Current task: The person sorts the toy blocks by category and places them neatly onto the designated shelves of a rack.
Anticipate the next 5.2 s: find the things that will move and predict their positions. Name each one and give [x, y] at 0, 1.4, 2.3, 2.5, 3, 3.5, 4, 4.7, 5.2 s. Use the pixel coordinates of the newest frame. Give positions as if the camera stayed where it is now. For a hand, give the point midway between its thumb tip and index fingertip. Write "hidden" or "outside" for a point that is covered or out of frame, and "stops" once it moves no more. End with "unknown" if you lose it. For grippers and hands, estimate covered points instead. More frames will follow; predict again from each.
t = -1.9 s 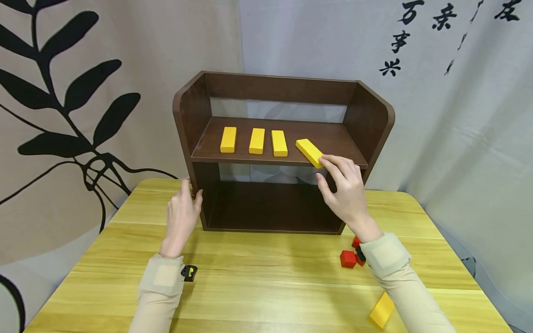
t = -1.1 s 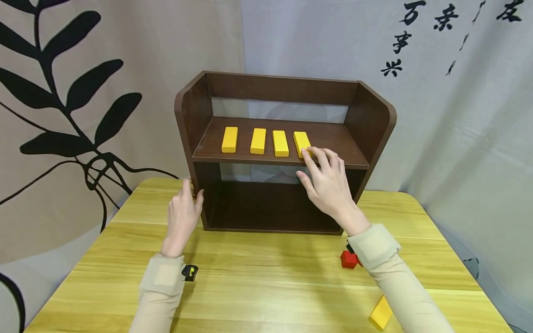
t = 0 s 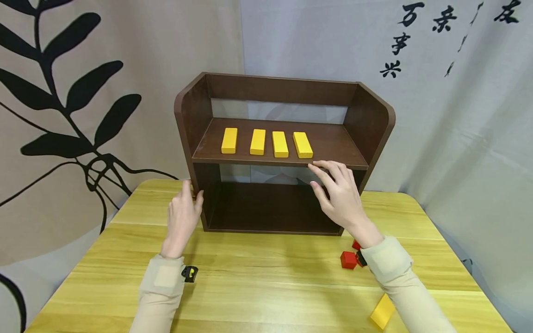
yellow rectangular block: [382, 312] [382, 312] [374, 296] [369, 290] [369, 288] [365, 279] [357, 254] [348, 212] [345, 187]
right hand: [305, 174] [372, 278] [375, 288] [373, 286] [371, 287] [366, 278] [359, 257] [353, 218] [349, 194]

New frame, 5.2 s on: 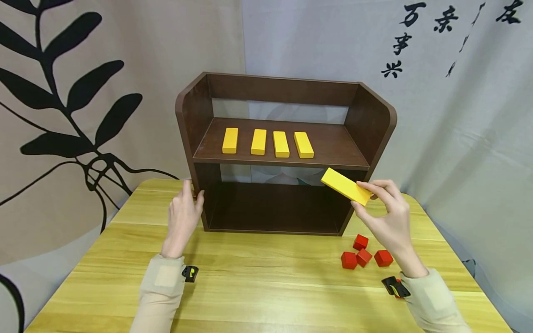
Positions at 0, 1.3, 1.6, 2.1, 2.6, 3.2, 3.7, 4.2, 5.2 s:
yellow rectangular block: [346, 187] [335, 157] [333, 158] [330, 155] [327, 149] stops
right hand: [351, 194] [335, 164] [330, 166] [328, 169] [321, 166] [320, 163] [336, 176] [337, 230] [342, 260]

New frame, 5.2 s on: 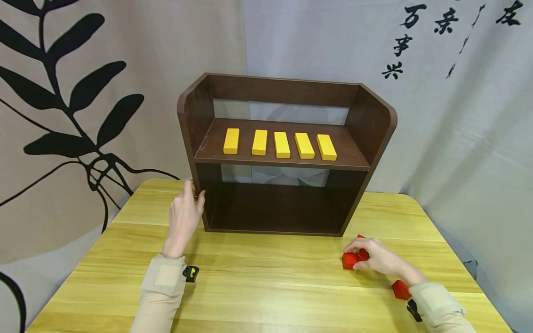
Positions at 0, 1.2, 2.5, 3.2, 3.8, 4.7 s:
red cube: [350, 261] [307, 231] [259, 221] [255, 222] [250, 221] [238, 217]
right hand: [343, 260] [300, 231] [252, 219] [251, 222] [248, 230] [235, 228]

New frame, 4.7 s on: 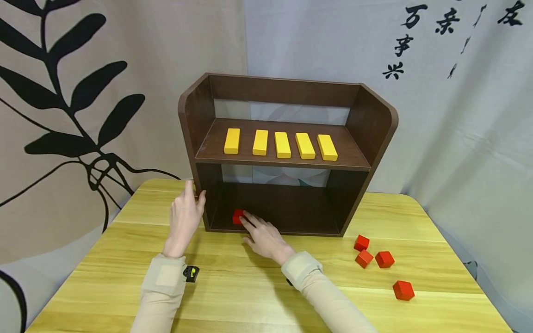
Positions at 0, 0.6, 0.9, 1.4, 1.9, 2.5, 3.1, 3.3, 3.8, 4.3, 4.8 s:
red cube: [361, 243] [361, 243] [361, 243] [362, 243] [362, 243] [363, 242] [359, 239] [355, 238] [337, 231] [320, 226] [303, 220]
right hand: [236, 228] [242, 229] [266, 231] [326, 234] [355, 239] [357, 241] [353, 239] [348, 238] [330, 232] [313, 227] [296, 219]

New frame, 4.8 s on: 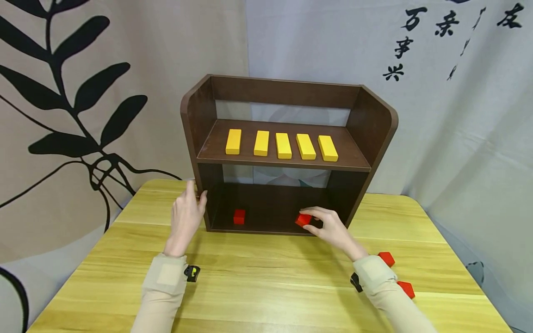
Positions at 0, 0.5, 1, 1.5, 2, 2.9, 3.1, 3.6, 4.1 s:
red cube: [303, 220] [291, 220] [277, 219] [267, 221] [261, 223] [258, 218] stops
right hand: [297, 220] [284, 220] [270, 220] [259, 219] [255, 221] [254, 226] [253, 226] [253, 226] [277, 231]

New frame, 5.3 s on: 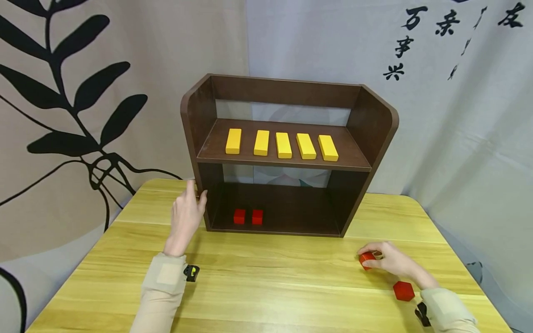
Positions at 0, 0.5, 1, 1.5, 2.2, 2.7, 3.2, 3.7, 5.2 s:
red cube: [367, 260] [370, 261] [363, 255] [345, 246] [321, 230] [307, 226] [296, 224] [287, 222] [275, 223]
right hand: [353, 259] [363, 262] [358, 254] [340, 245] [316, 231] [302, 227] [290, 224] [282, 222] [271, 224]

